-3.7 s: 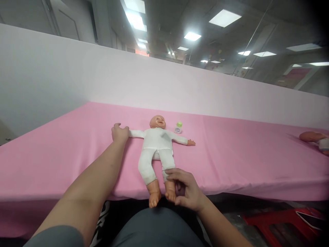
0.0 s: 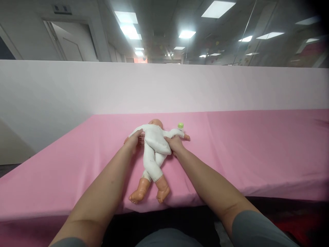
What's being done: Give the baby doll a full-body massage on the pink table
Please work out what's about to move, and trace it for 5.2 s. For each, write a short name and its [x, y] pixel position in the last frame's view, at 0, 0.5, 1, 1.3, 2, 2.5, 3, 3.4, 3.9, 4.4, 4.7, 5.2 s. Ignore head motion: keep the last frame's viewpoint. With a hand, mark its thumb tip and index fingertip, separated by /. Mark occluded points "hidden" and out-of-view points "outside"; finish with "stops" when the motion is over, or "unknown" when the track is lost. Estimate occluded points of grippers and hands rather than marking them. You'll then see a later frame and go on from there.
baby doll in white outfit: [156, 144] [154, 143] [153, 141] [155, 142] [155, 142] [157, 145] [157, 148] [158, 148] [158, 150] stops
right hand: [164, 136]/[169, 134] [162, 136]/[165, 137] [151, 157]/[157, 138] [166, 158]/[159, 138] [162, 150]/[159, 152] [165, 143]/[159, 143] [162, 145]/[161, 150] [161, 146]/[160, 148] [160, 143]/[159, 143] [160, 143]/[160, 147] [160, 142]/[159, 139] [160, 143]/[158, 143]

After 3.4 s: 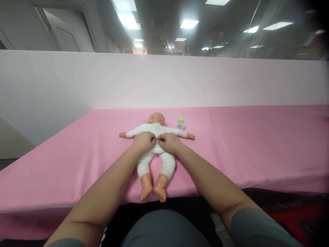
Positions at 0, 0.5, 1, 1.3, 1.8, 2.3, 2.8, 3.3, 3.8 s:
left hand: [154, 139]/[154, 142] [155, 139]/[155, 137] [154, 137]/[152, 142] [154, 137]/[155, 134] [155, 139]/[155, 137] [155, 140]/[156, 134] [155, 141]/[155, 130] [152, 134]/[149, 129] [147, 130]/[144, 136]
right hand: [160, 141]/[159, 143] [160, 138]/[159, 138] [160, 138]/[159, 142] [160, 137]/[159, 134] [160, 138]/[158, 138] [160, 137]/[157, 134] [159, 139]/[159, 127] [159, 136]/[161, 131] [160, 135]/[162, 128]

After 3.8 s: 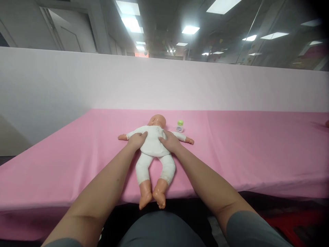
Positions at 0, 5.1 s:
baby doll in white outfit: [154, 145] [205, 218]
left hand: [147, 131]/[144, 137] [169, 157]/[171, 158]
right hand: [159, 137]/[162, 129] [267, 218]/[238, 238]

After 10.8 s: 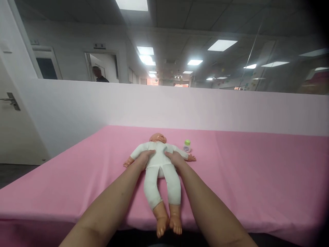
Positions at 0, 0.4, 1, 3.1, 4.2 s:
baby doll in white outfit: [160, 163] [160, 163] [162, 163] [162, 179] [163, 180]
right hand: [166, 150]/[166, 152] [166, 152]/[171, 155] [166, 167]/[170, 169] [163, 142]/[166, 140] [165, 143]/[168, 139]

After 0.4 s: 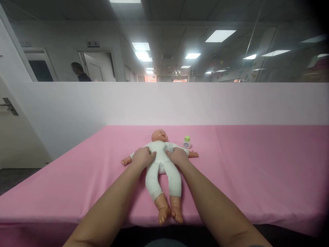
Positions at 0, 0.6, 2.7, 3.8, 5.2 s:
baby doll in white outfit: [160, 161] [161, 161] [163, 177] stops
left hand: [156, 151]/[150, 155] [159, 166]/[157, 168] [162, 139]/[160, 136] [162, 141]/[159, 137] [158, 141]/[158, 138]
right hand: [166, 150]/[170, 152] [166, 164]/[170, 167] [162, 140]/[165, 137] [164, 141]/[167, 137] [168, 142]/[167, 137]

